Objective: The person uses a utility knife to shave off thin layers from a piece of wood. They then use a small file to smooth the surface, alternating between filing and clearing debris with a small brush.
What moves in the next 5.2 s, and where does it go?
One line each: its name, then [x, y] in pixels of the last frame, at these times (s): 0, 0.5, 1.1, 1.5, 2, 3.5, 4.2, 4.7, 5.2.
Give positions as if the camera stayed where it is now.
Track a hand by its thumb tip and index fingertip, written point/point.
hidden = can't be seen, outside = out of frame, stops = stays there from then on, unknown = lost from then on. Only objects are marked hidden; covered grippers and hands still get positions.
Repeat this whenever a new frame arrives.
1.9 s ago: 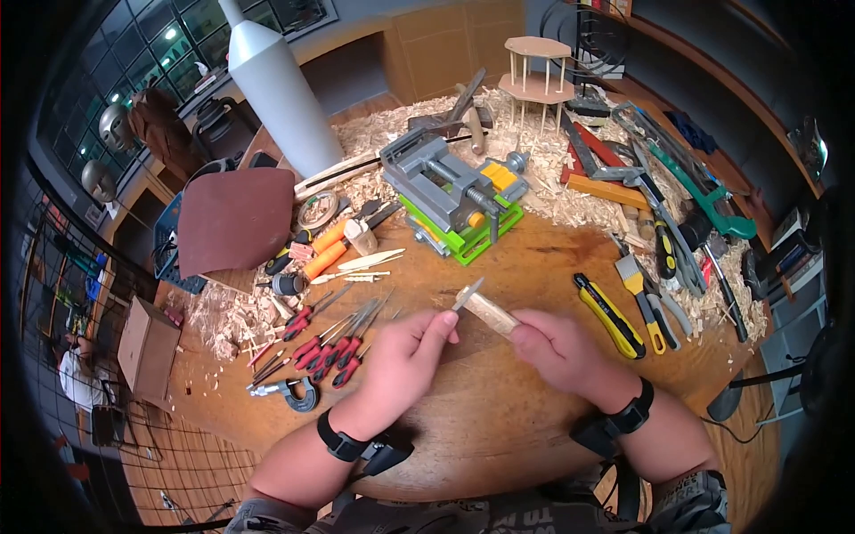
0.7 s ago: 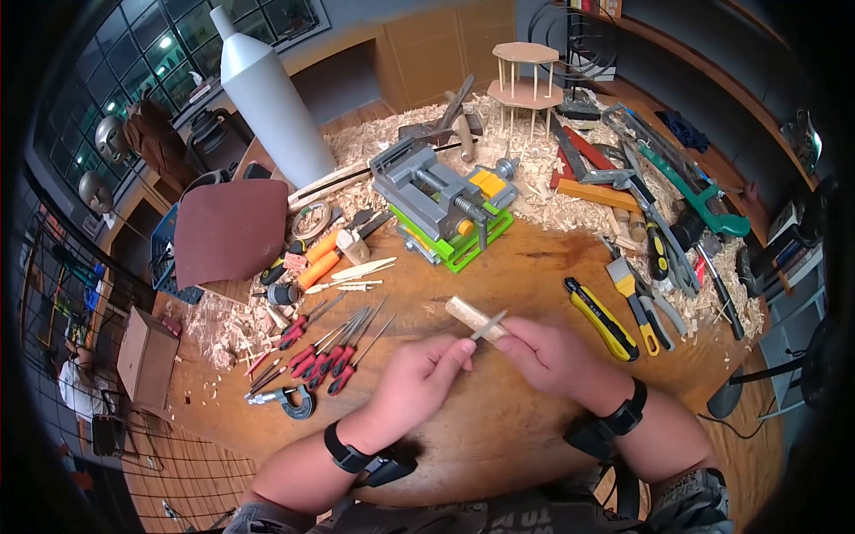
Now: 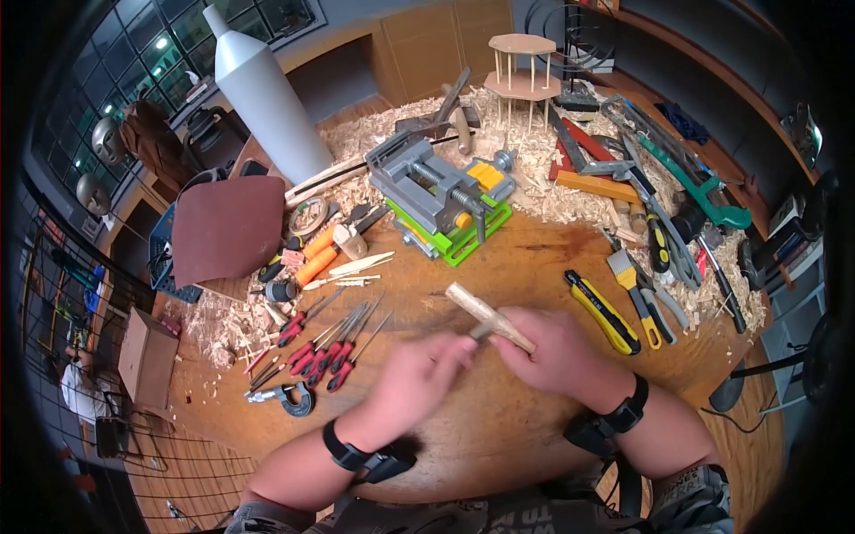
small flat wooden stick: [490, 318] [489, 321] [481, 322] [482, 319] [483, 317] [487, 320] [491, 342] [483, 348] [482, 350]
small metal needle file: [478, 332] [460, 309] [496, 339] [478, 329] [480, 328] [437, 300] [434, 332] [438, 345] [438, 344]
left hand: [473, 346]/[469, 367] [453, 328]/[451, 352] [487, 352]/[481, 381] [472, 341]/[468, 370] [471, 340]/[465, 369] [434, 318]/[439, 350] [431, 343]/[443, 367] [442, 352]/[444, 370] [442, 350]/[444, 369]
right hand: [499, 344]/[494, 321] [500, 342]/[496, 313] [505, 339]/[495, 306] [507, 340]/[493, 304] [514, 334]/[494, 300] [515, 336]/[497, 303] [499, 365]/[505, 324] [498, 372]/[496, 351] [511, 374]/[498, 370]

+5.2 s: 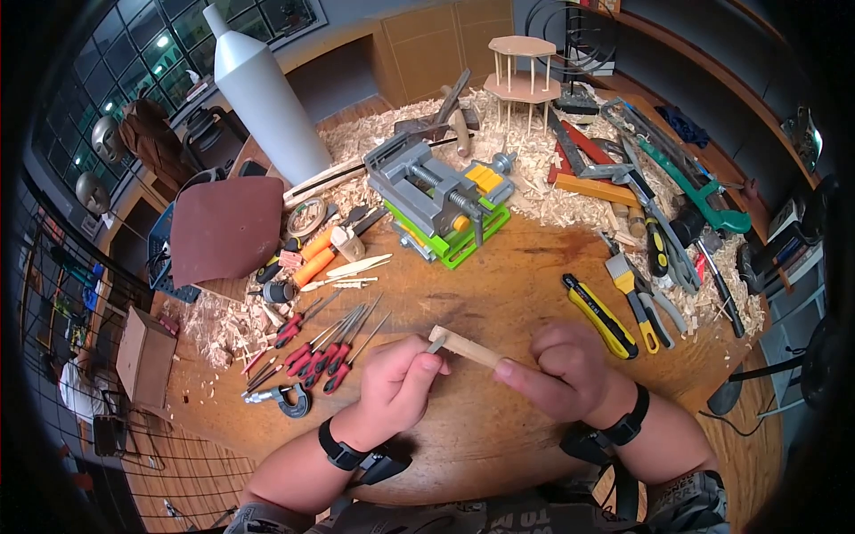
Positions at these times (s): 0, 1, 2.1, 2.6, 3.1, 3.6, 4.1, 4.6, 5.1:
small flat wooden stick: [478, 354] [486, 344] [489, 328] [485, 333] [483, 334] [478, 337] [483, 331] [477, 336] [472, 341]
small metal needle file: [434, 347] [449, 338] [451, 322] [465, 328] [467, 331] [479, 345] [460, 323] [489, 352] [498, 351]
left hand: [438, 354]/[440, 373] [452, 354]/[458, 371] [449, 339]/[450, 359] [462, 348]/[462, 370] [462, 349]/[461, 370] [476, 359]/[470, 377] [462, 343]/[458, 365] [482, 366]/[481, 377] [485, 370]/[481, 370]
right hand: [507, 378]/[493, 374] [493, 385]/[499, 330] [494, 360]/[497, 313] [492, 364]/[495, 318] [489, 366]/[492, 321] [486, 368]/[487, 322] [487, 365]/[490, 320] [487, 368]/[489, 322] [492, 357]/[482, 327]

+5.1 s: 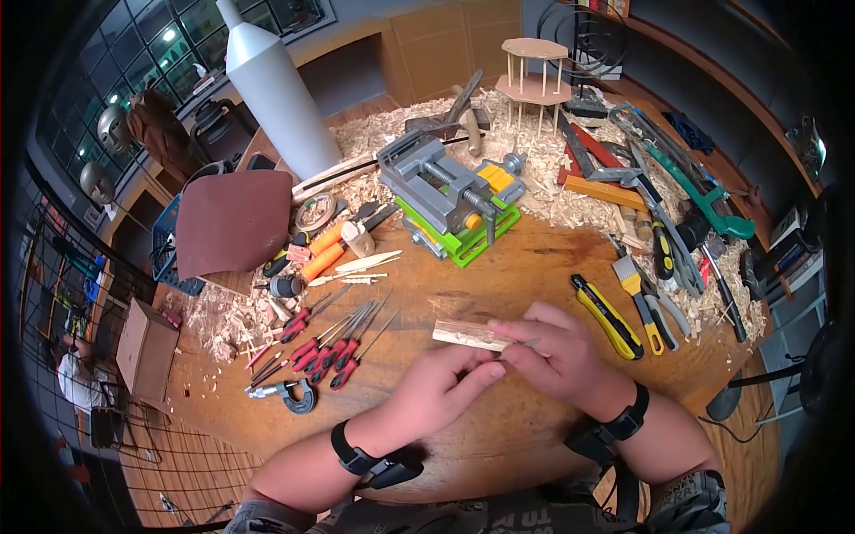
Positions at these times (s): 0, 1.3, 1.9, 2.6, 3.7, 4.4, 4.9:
small flat wooden stick: [485, 338] [459, 308] [470, 319] [457, 310] stops
small metal needle file: [509, 348] [478, 324] [492, 325] [484, 320] [484, 318] [479, 342] [475, 350]
left hand: [496, 367]/[491, 368] [469, 342]/[468, 315] [484, 349]/[479, 316] [471, 333]/[467, 309] [482, 357]/[468, 309] [479, 355]/[471, 310] [480, 358]/[477, 314]
right hand: [504, 354]/[496, 324] [510, 338]/[505, 332] [516, 331]/[522, 335] [513, 331]/[515, 330] [508, 341]/[514, 339] stops

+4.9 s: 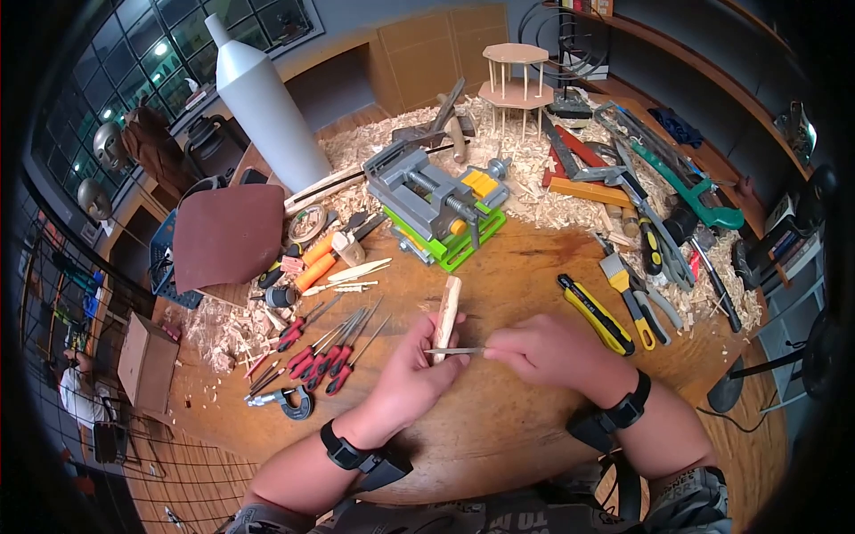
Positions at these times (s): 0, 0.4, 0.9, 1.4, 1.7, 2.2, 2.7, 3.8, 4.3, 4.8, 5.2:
small metal needle file: [464, 351] [493, 296] [471, 331] [476, 313] [485, 302] [473, 325] [475, 315] [484, 311] [478, 314] [470, 335] [469, 334]
left hand: [468, 359]/[464, 317] [469, 354]/[462, 319] [466, 345]/[458, 318] [460, 344]/[450, 322] [460, 341]/[450, 321] [460, 341]/[452, 324] [470, 342]/[468, 327] [460, 337]/[474, 337] [460, 339]/[467, 318] [475, 354]/[469, 308] [469, 350]/[467, 311]
right hand: [497, 345]/[502, 344] [508, 319]/[525, 325] [502, 327]/[520, 334] [499, 322]/[523, 332] [502, 324]/[516, 331] [501, 327]/[520, 335] [502, 320]/[523, 329] [507, 324]/[515, 325] [505, 328]/[501, 326] [501, 336]/[502, 335] [505, 328]/[521, 332]

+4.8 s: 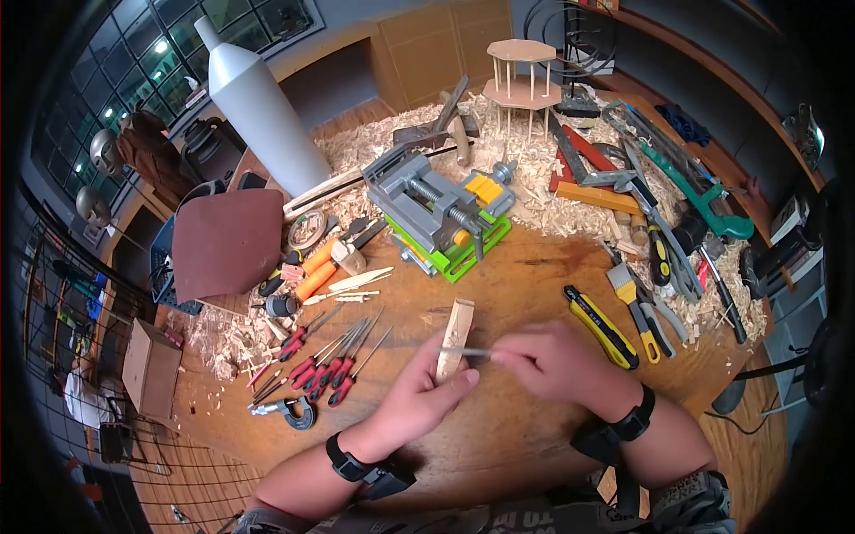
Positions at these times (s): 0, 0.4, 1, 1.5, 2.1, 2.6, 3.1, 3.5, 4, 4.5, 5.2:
small metal needle file: [473, 352] [471, 350] [480, 333] [482, 354] [474, 345] [484, 330] [485, 324] [485, 313] [483, 330] [470, 356] [469, 361]
left hand: [477, 373]/[472, 324] [472, 368]/[470, 327] [466, 362]/[459, 317] [465, 364]/[459, 319] [466, 362]/[457, 309] [468, 366]/[458, 314] [462, 361]/[454, 311] [462, 363]/[453, 317] [464, 359]/[463, 319] [470, 365]/[473, 324] [478, 382]/[476, 327]
right hand: [504, 354]/[506, 352] [509, 345]/[525, 349] [505, 341]/[525, 347] [506, 347]/[527, 350] [503, 338]/[531, 345] [503, 330]/[528, 343] [503, 333]/[530, 347] [501, 335]/[529, 348] [504, 335]/[528, 348] [499, 341]/[522, 355] [496, 345]/[523, 354]

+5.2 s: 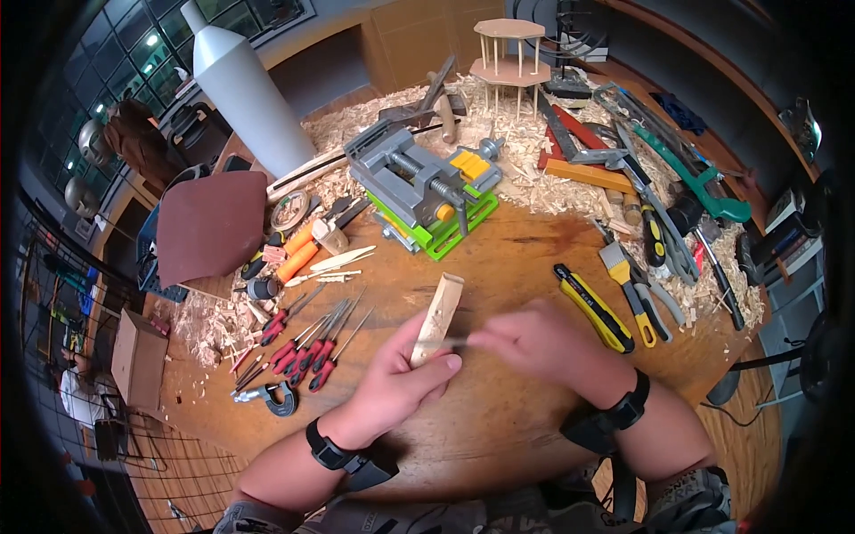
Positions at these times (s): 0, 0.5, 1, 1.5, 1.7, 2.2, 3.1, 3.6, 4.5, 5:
small flat wooden stick: [437, 320] [446, 324] [434, 310] [438, 315] [432, 313] [432, 316] [445, 340] [458, 333] [459, 339] [465, 342]
small metal needle file: [453, 342] [459, 335] [461, 308] [463, 323] [454, 347] [460, 327] [471, 343] [488, 328] [488, 314] [484, 351]
left hand: [461, 363]/[460, 305] [462, 368]/[466, 311] [441, 374]/[440, 285] [423, 388]/[455, 306] [422, 390]/[437, 282] [435, 396]/[445, 288] [476, 370]/[479, 336] [475, 370]/[483, 337] [464, 367]/[467, 347] [471, 370]/[479, 352]
right hand: [481, 324]/[511, 334] [484, 325]/[518, 333] [490, 315]/[521, 326] [486, 324]/[518, 329] [483, 335]/[514, 336] [480, 344]/[503, 337] [505, 352]/[488, 338] [516, 340]/[513, 331] [520, 334]/[511, 321] [512, 358]/[515, 354]

